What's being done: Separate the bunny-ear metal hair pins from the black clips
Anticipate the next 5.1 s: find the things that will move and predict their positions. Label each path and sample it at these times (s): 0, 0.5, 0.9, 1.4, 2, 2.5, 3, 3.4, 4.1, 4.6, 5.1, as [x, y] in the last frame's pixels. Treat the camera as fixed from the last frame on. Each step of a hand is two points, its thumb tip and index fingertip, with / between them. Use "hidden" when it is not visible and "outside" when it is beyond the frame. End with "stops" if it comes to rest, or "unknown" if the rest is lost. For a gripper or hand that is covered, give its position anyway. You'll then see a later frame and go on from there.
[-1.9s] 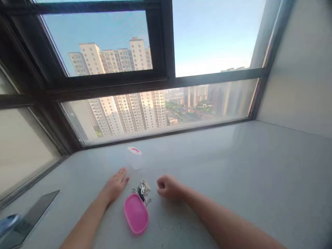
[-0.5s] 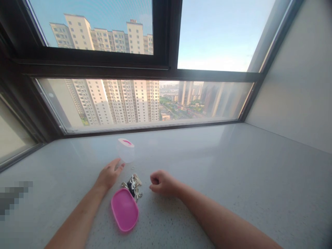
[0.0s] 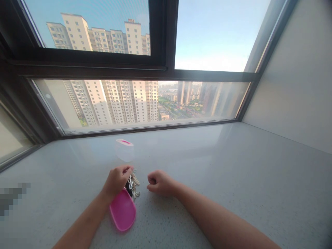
pink oval tray: [123, 211] [123, 211] [123, 211] [123, 211] [123, 215] [134, 212] [146, 212] stops
cream hair clip: hidden hidden hidden hidden hidden hidden hidden [135, 195] [137, 189] [139, 182] [141, 181]
left hand: [133, 168]/[135, 170] [135, 168]/[138, 165] [133, 164]/[136, 163] [137, 166]/[140, 166] [143, 179]/[146, 177] [140, 171]/[145, 168] [140, 167]/[147, 167] [137, 178]/[139, 173] [133, 190]/[136, 187] [135, 178]/[137, 178] [126, 164]/[126, 156]
right hand: [151, 188]/[155, 185] [151, 188]/[155, 186] [151, 188]/[155, 186] [151, 187]/[155, 186] outside/[127, 238] [130, 237]/[149, 225] [147, 183]/[149, 181] [147, 187]/[148, 186] [149, 181]/[145, 178] [149, 184]/[145, 182] [149, 183]/[146, 182]

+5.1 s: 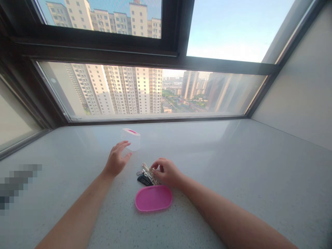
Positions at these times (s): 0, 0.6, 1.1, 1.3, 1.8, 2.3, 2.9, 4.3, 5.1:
clear plastic box with pink handle: [131, 139] [133, 143] [145, 153] [145, 153] [152, 152] [160, 148] stops
left hand: [132, 152]/[132, 144] [137, 156]/[142, 150] [148, 165]/[160, 157] [139, 157]/[147, 152] [142, 156]/[144, 141] [142, 158]/[144, 147] [142, 167]/[143, 169] [144, 173]/[148, 167] [146, 166]/[144, 172]
right hand: [155, 172]/[152, 171] [155, 171]/[152, 167] [157, 165]/[153, 155] [156, 167]/[152, 154] [161, 159]/[156, 157] [171, 153]/[165, 149] [157, 174]/[153, 168] [153, 178]/[152, 175] [158, 180]/[155, 178]

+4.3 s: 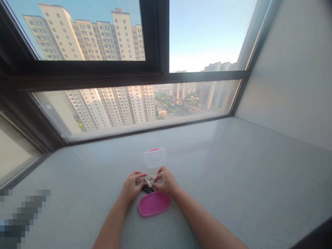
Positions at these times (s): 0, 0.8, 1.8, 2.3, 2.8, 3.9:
bunny-ear metal hair pin: hidden [148, 179] [151, 175] [151, 174] [151, 174] [144, 170]
bunny-ear metal hair pin: hidden [152, 180] [155, 175] [157, 172] stops
left hand: [145, 182]/[148, 176] [146, 176]/[145, 181] [150, 173]/[150, 178] [151, 174]/[151, 173] [150, 174]/[148, 172] [149, 172]/[148, 171]
right hand: [153, 185]/[152, 183] [157, 186]/[154, 185] [157, 177]/[154, 170] [156, 172]/[158, 167] [157, 168]/[162, 169] [159, 165]/[154, 170]

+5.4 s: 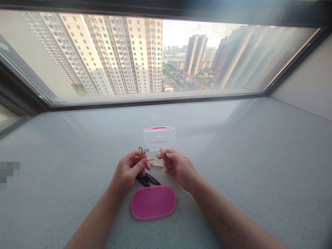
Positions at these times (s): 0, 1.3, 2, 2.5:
right hand: [165, 156]/[161, 158] [154, 165]/[152, 162] stops

